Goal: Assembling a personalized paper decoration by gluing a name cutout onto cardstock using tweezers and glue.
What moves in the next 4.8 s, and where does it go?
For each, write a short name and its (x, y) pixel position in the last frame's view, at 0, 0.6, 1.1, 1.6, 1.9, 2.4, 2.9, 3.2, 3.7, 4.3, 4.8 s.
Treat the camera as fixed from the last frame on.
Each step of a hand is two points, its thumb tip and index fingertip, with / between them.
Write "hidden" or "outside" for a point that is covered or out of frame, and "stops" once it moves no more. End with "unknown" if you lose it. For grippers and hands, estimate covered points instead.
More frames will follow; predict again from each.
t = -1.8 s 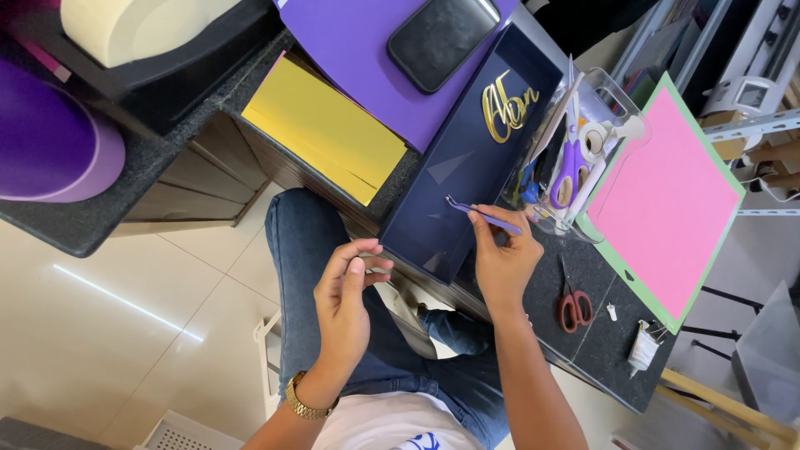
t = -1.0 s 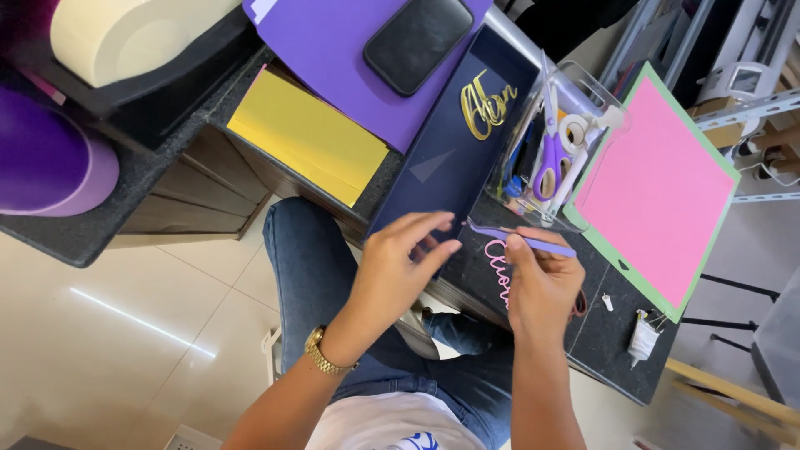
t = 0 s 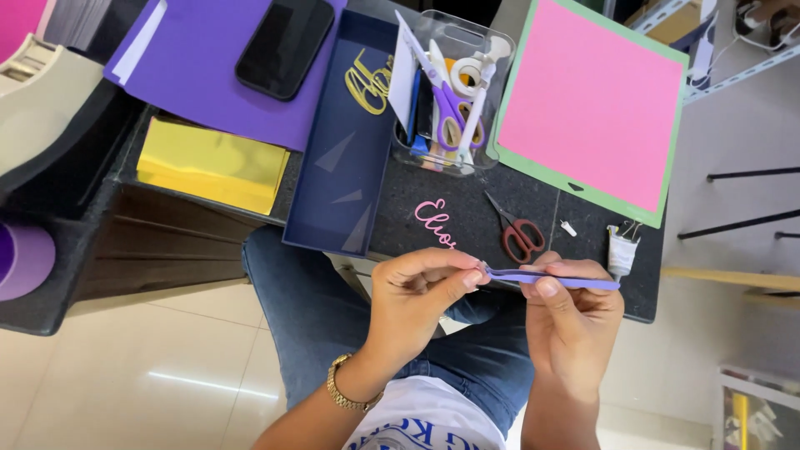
purple tweezers: (552, 280) (604, 414) (582, 420) (576, 415) (564, 379) (527, 356) (541, 357) (570, 375) (614, 393) stops
glue tube with binder clip: (621, 252) (621, 252) (621, 252) (621, 252) (621, 252) (621, 252) (619, 259) (712, 296) (732, 442) (719, 439) (709, 442)
tiny pink paper dot: hidden hidden hidden hidden (530, 337) (512, 291) (545, 297) (580, 322) (616, 369) stops
left hand: (479, 278)/(476, 265) (537, 375)/(537, 377) (531, 384)/(530, 385) (532, 380)/(530, 374) (555, 374)/(568, 347) (541, 326)/(557, 349) (557, 331)/(555, 363) (587, 357)/(582, 387) (613, 406)/(606, 427) (614, 403)/(584, 420) (616, 404)/(583, 420)
right hand: (541, 282)/(552, 271) (602, 428)/(629, 427) (581, 445)/(624, 440) (583, 437)/(619, 439) (559, 410)/(588, 426) (538, 357)/(531, 368) (627, 252)/(627, 263) (729, 301)/(711, 288) outside/(762, 440) (753, 433)/(737, 435) (732, 414)/(694, 431)

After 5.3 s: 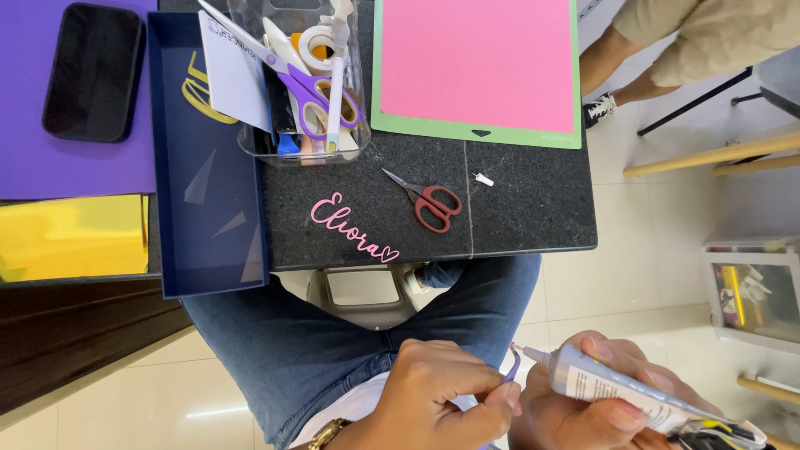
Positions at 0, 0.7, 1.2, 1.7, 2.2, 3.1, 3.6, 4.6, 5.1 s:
purple tweezers: (511, 374) (513, 375) (511, 381) (517, 401) (519, 411) (514, 402) (515, 401) (498, 398) (405, 366)
glue tube with binder clip: (620, 392) (602, 408) (581, 315) (631, 402) (625, 415) (602, 419) (606, 420) (543, 327) (542, 201)
tiny pink paper dot: (512, 345) (514, 348) (510, 353) (519, 368) (521, 375) (518, 367) (518, 367) (502, 360) (396, 309)
left hand: (508, 388)/(479, 414) (510, 387)/(472, 415) (510, 396)/(508, 421) (522, 413)/(513, 442) (522, 430)/(492, 446) (517, 413)/(508, 444) (516, 413)/(505, 445) (495, 403)/(489, 436) (413, 340)/(422, 372)
right hand: (646, 364)/(602, 386) (622, 419)/(635, 397) (574, 328)/(620, 319) (658, 427)/(657, 390) (659, 432)/(655, 411) outside/(651, 419) outside/(655, 417) (550, 329)/(545, 306) (550, 194)/(544, 199)

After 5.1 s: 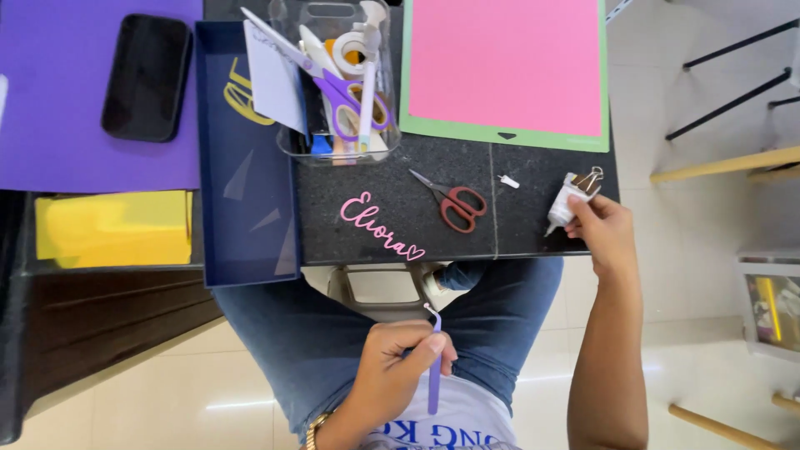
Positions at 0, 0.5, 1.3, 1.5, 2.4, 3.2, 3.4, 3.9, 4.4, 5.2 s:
purple tweezers: (435, 360) (406, 343) (448, 291) (447, 249) (418, 234) (417, 234) (417, 233) (417, 234) (426, 239) (421, 242)
tiny pink paper dot: (426, 305) (431, 292) (436, 274) (415, 237) (383, 228) stops
left hand: (443, 335)/(450, 367) (400, 318)/(421, 339) (383, 278)/(371, 241) (384, 275)/(371, 233) (368, 248)/(374, 227) (368, 247)/(375, 228) (372, 247)/(377, 227) stops
right hand: (577, 197)/(571, 202) (491, 283)/(478, 292) (450, 297)/(446, 285) (450, 252)/(448, 244) (419, 232)/(416, 237) (419, 231)/(416, 236) (419, 231)/(416, 236) (419, 232)/(416, 235) (427, 238)/(426, 237) (422, 240)/(421, 243)

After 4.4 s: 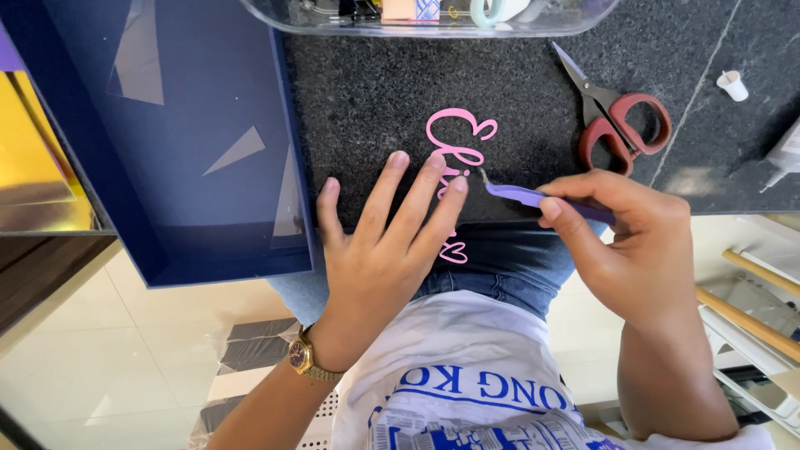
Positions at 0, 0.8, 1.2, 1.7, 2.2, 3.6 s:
purple tweezers: (542, 201) (532, 206) (530, 205) (553, 215) (572, 232) (357, 277)
pink Eliora name cutout: (452, 184) (453, 184) (454, 184) (451, 194) (448, 202) (205, 253)
tiny pink paper dot: (466, 172) (466, 172) (466, 172) (463, 179) (461, 189) hidden
left hand: (448, 203)/(460, 180) (449, 199)/(453, 178) (447, 198)/(452, 178) (445, 227)/(448, 189) (439, 234)/(449, 226) (212, 304)/(201, 283)
right hand: (546, 202)/(544, 196) (536, 202)/(531, 206) (535, 202)/(530, 205) (552, 210)/(552, 214) (567, 223)/(566, 228) (297, 260)/(362, 273)

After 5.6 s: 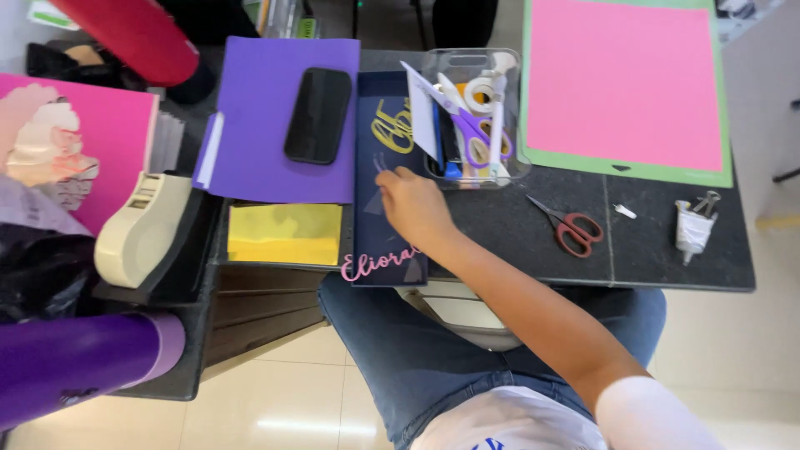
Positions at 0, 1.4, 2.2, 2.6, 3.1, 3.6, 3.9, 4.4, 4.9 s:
purple tweezers: (380, 169) (253, 152) (253, 152) (253, 152) (253, 152) (253, 152) (275, 164) (272, 139) (332, 133)
navy blue rectangular tray: (389, 179) (395, 177) (305, 149) (240, 131) (257, 140) stops
left hand: outside (357, 280)/(352, 278) (268, 273)/(270, 264) (220, 241)/(225, 234) (228, 228)/(235, 226) (250, 160)/(243, 167) (258, 125)/(242, 137) (243, 91)/(247, 104) (468, 75)/(449, 76)
right hand: (385, 190)/(381, 186) (372, 225)/(373, 226) (375, 217)/(365, 208) (312, 233)/(307, 194) (331, 233)/(328, 191) (396, 238)/(386, 216) (438, 255)/(434, 244) (444, 256)/(437, 254) (717, 255)/(708, 251)

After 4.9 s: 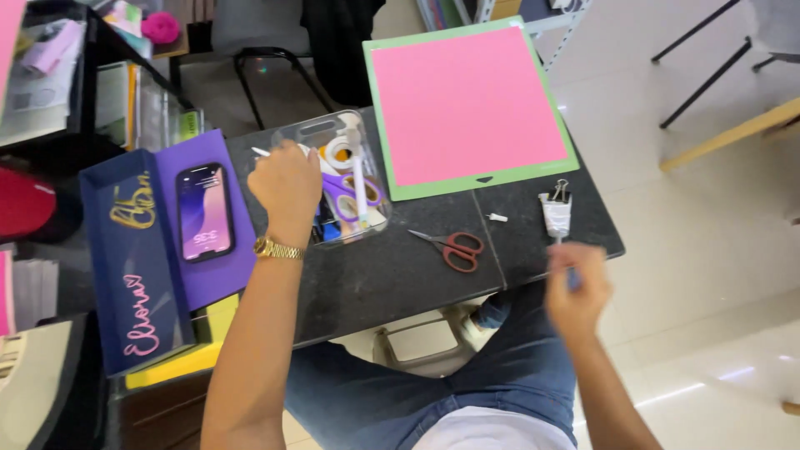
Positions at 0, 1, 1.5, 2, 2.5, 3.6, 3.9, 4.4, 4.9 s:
purple tweezers: (204, 238) (313, 192) stops
glue tube with binder clip: (556, 216) (594, 245) (604, 310) (601, 325) (603, 333) (533, 312) (538, 313) (526, 303) (484, 266)
small white glue cap: (498, 217) (514, 260) (525, 349) (520, 375) (519, 384) (492, 357) (495, 342) (484, 333) (467, 312)
left hand: (310, 154)/(293, 160) (522, 269)/(522, 259) (543, 349)/(535, 338) (541, 382)/(529, 364) (540, 391)/(530, 369) (496, 344)/(489, 349) (486, 326)/(512, 369) (479, 325)/(503, 330) (486, 315)/(469, 314)
right hand: (560, 254)/(551, 252) (596, 250)/(586, 237) (618, 318)/(591, 290) (618, 334)/(590, 302) (619, 343)/(590, 311) (525, 325)/(510, 308) (529, 327)/(518, 305) (516, 310)/(502, 297) (476, 273)/(481, 263)

